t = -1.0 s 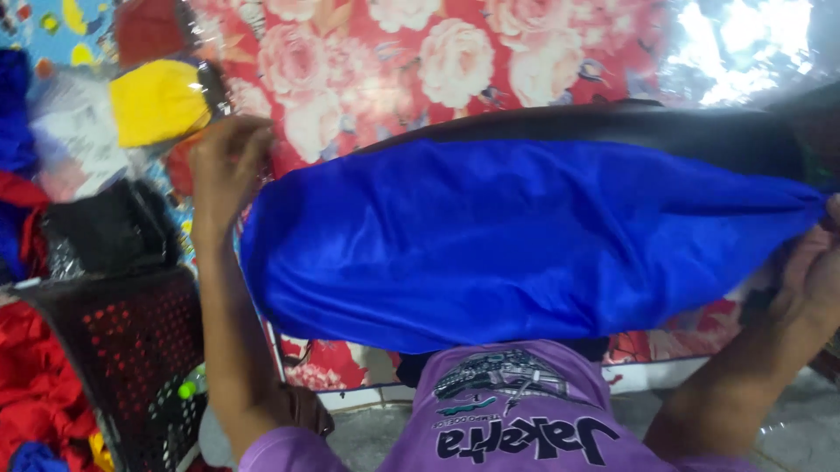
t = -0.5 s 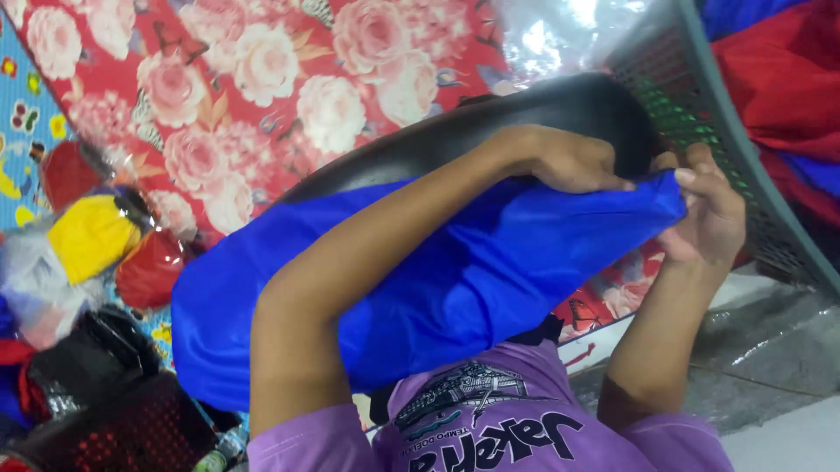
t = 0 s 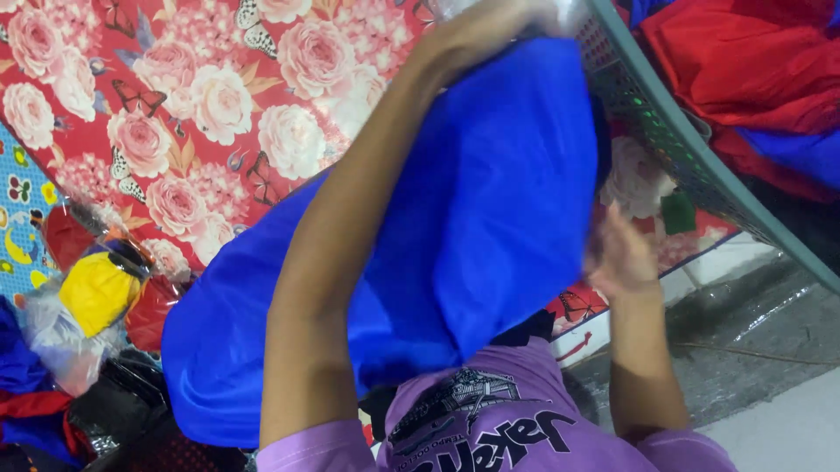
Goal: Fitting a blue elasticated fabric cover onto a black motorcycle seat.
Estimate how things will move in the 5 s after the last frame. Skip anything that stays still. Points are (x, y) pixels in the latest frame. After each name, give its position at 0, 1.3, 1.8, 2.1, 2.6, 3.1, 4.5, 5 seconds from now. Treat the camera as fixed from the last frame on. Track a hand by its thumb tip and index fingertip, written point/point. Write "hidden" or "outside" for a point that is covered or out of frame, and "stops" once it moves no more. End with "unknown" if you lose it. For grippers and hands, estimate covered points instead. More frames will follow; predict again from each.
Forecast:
blue fabric seat cover: (413, 256) (428, 250) (436, 254) (430, 249) (434, 258) (410, 247) (329, 285) (316, 298)
left hand: (551, 33)/(542, 56) (533, 69)/(542, 68) (533, 79)/(541, 84) (563, 40)/(563, 45) (531, 87)/(533, 90) (536, 55)/(509, 80) unknown
right hand: (618, 209)/(588, 203) (620, 184)/(611, 163) (627, 189)/(613, 173) (630, 192)/(614, 177) (627, 193)/(610, 184) (626, 178)/(618, 170) (337, 418)/(334, 410) (333, 420)/(337, 410)

